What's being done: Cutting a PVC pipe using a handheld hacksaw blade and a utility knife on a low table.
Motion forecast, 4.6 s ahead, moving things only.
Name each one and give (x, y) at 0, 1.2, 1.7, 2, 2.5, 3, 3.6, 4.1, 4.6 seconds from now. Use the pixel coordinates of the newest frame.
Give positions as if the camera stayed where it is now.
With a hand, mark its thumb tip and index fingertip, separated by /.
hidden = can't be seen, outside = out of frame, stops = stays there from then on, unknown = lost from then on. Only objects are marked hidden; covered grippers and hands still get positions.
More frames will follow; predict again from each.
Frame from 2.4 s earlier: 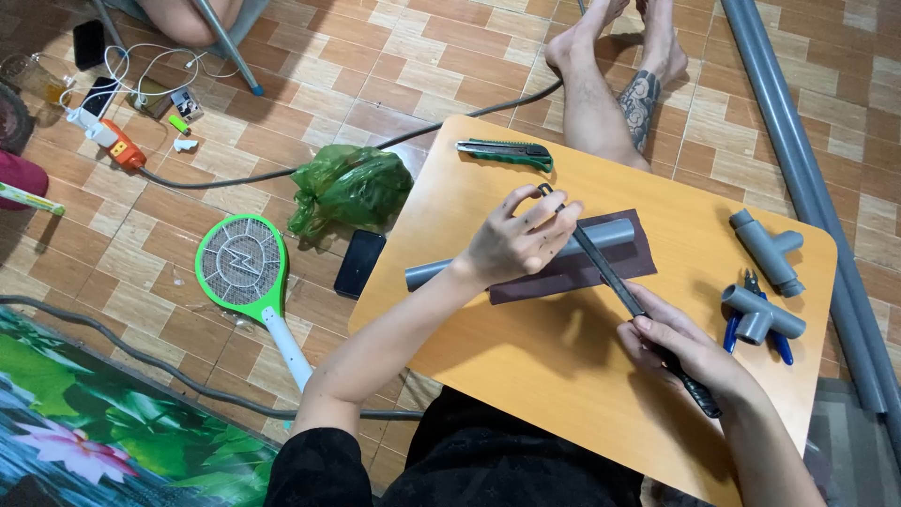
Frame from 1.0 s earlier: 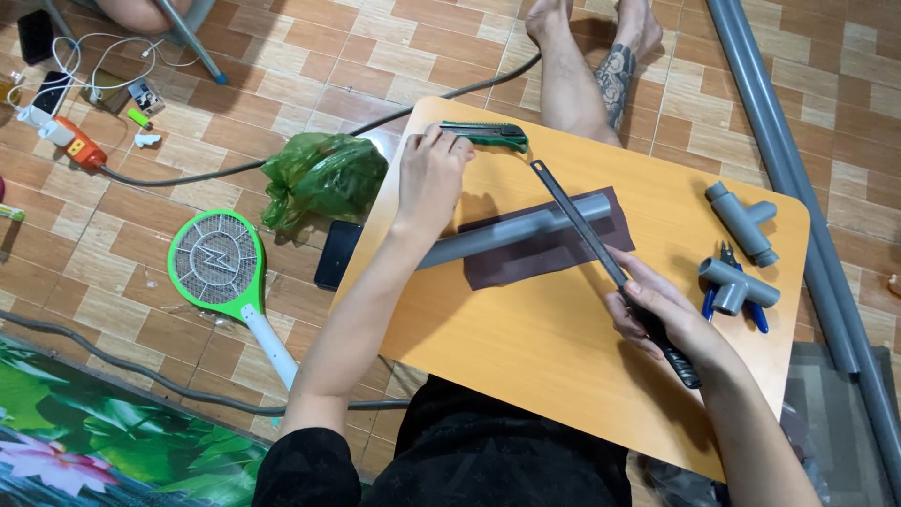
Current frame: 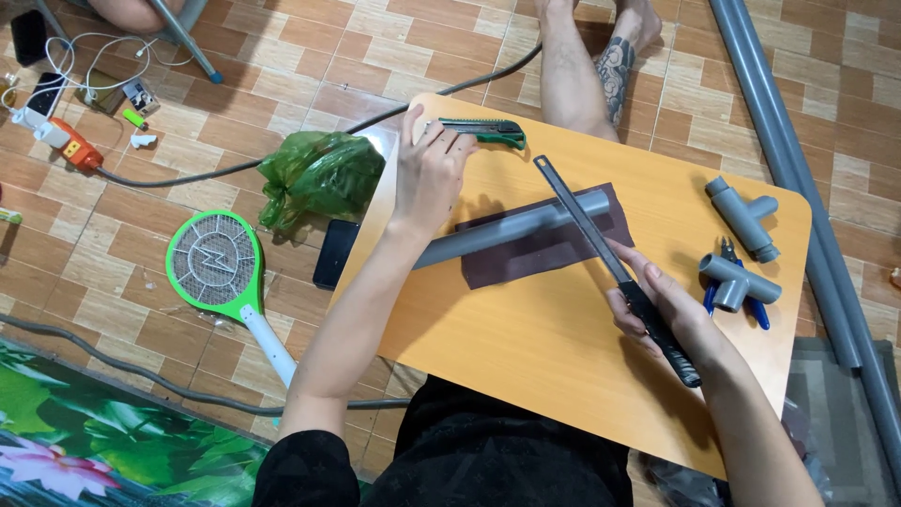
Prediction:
black-handled hacksaw: (619, 273) (640, 234) (648, 241) (651, 241) (645, 254) (652, 250) (639, 261) (638, 275) (636, 266)
short gray PVC pipe: (498, 232) (498, 232) (498, 232) (498, 232) (498, 232) (503, 254) stops
left hand: (480, 141)/(471, 143) (504, 165)/(507, 159) (529, 170)/(501, 177) (510, 167)/(500, 168) (548, 208)/(554, 191) (560, 246)/(561, 221) (560, 243)/(566, 211) (561, 244)/(553, 211) (561, 245)/(551, 215)
right hand: (652, 263)/(601, 240) (647, 265)/(636, 218) (652, 270)/(645, 223) (661, 274)/(652, 226) (654, 284)/(649, 231) (657, 267)/(657, 244) (650, 278)/(630, 229) (650, 296)/(627, 241) (649, 289)/(624, 234)

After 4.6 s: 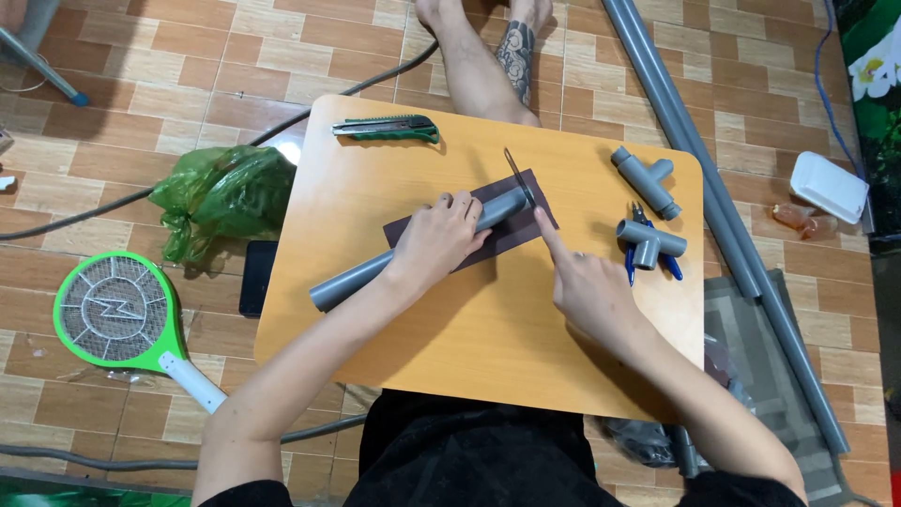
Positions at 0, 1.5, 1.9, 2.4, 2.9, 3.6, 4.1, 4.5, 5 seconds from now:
black-handled hacksaw: (553, 242) (533, 217) (532, 204) (547, 200) (534, 210) (536, 212) (550, 227) (556, 237) (546, 225)
right hand: (568, 262)/(538, 212) (548, 246)/(523, 193) (537, 219)/(518, 169) (563, 212)/(550, 180) (549, 237)/(534, 190) (550, 237)/(531, 199) (565, 261)/(542, 219) (570, 267)/(549, 227) (564, 254)/(541, 213)

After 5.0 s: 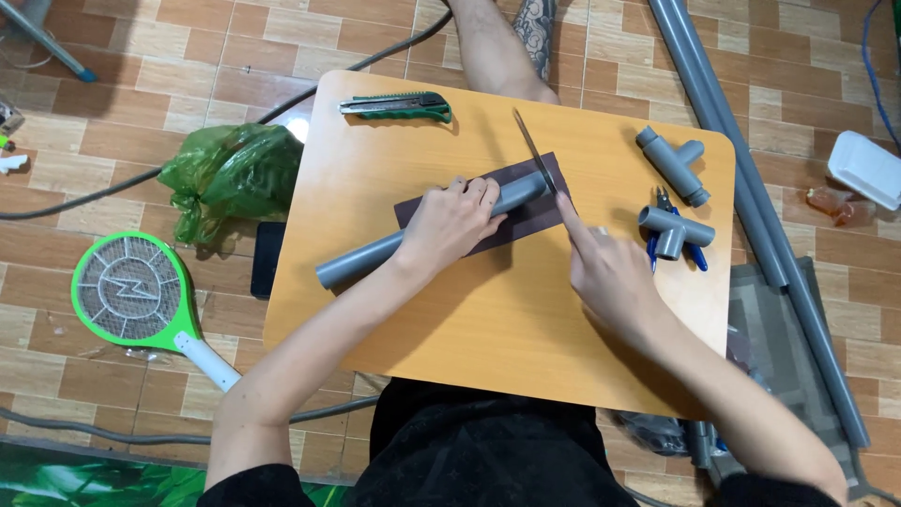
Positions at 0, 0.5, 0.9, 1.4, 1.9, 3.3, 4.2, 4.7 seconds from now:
black-handled hacksaw: (563, 208) (551, 183) (549, 185) (547, 181) (566, 214) (550, 194) (547, 181) (570, 221)
right hand: (581, 240)/(557, 196) (566, 209)/(544, 164) (564, 224)/(545, 173) (565, 214)/(545, 170) (587, 250)/(563, 208) (565, 219)/(546, 175) (562, 214)/(540, 168) (586, 258)/(561, 210)

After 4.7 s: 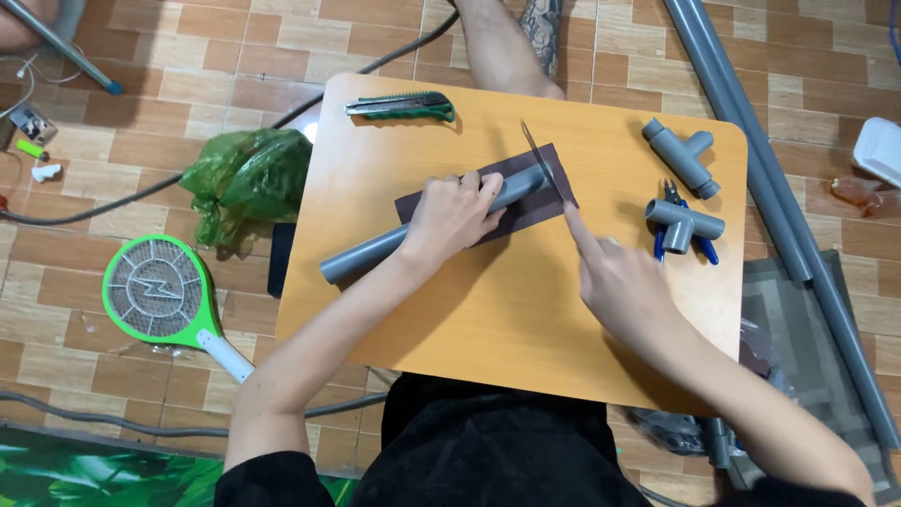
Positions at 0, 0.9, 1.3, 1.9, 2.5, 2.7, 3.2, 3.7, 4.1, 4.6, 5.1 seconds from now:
black-handled hacksaw: (574, 217) (576, 223) (540, 187) (536, 194) stops
right hand: (591, 254)/(565, 206) (594, 250)/(566, 207) (557, 216)/(538, 171) (549, 216)/(536, 173) (554, 214)/(534, 173) (556, 217)/(532, 176) (555, 218)/(533, 175) (554, 217)/(534, 174) (551, 215)/(534, 170) (546, 218)/(537, 173) (540, 220)/(538, 176)

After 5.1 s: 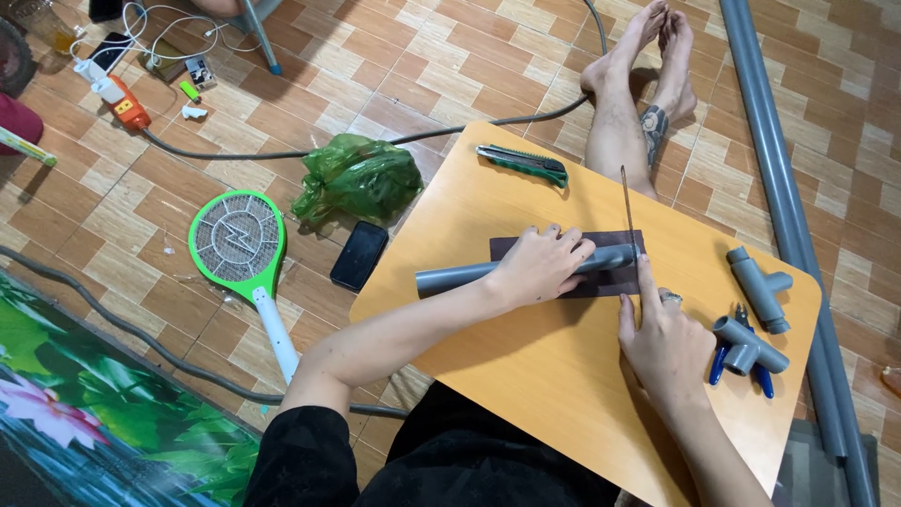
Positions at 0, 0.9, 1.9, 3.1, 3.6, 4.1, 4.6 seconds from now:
black-handled hacksaw: (639, 273) (637, 282) (637, 278) (666, 278) (685, 286) (690, 288) (668, 276)
left hand: (577, 275)/(579, 241) (580, 274)/(578, 250) (581, 279)/(589, 241) (609, 335)/(614, 323) (634, 319)/(617, 310) (637, 329)/(626, 316) (635, 340)/(626, 328)
right hand: (626, 297)/(638, 258) (664, 293)/(666, 294) (641, 298)/(638, 269) (601, 352)/(624, 355) (685, 297)/(674, 294) (595, 356)/(619, 359) (676, 302)/(664, 303)

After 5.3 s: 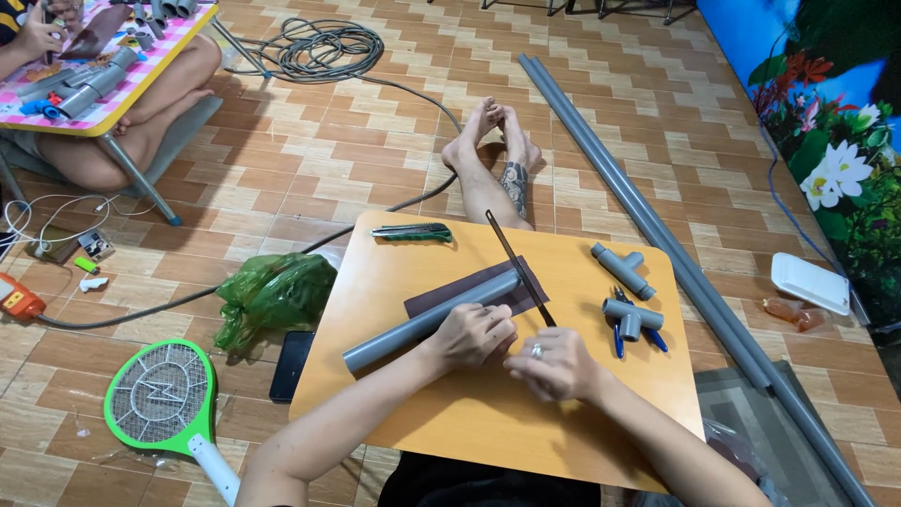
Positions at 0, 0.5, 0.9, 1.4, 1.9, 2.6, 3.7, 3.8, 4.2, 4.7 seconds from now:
black-handled hacksaw: (534, 294) (534, 294) (534, 294) (534, 294) (532, 309) (536, 315) (544, 327) (529, 307) stops
left hand: (513, 336)/(503, 334) (508, 344)/(505, 335) (502, 302)/(487, 304) (481, 311)/(468, 292) (477, 307)/(453, 293) (480, 316)/(460, 295) (479, 317)/(464, 299) stops
right hand: (516, 366)/(505, 364) (508, 333)/(521, 338) (503, 360)/(510, 358) (524, 338)/(535, 282) (541, 345)/(549, 339) (546, 350)/(558, 360) (549, 345)/(567, 361) (536, 328)/(550, 342) stops

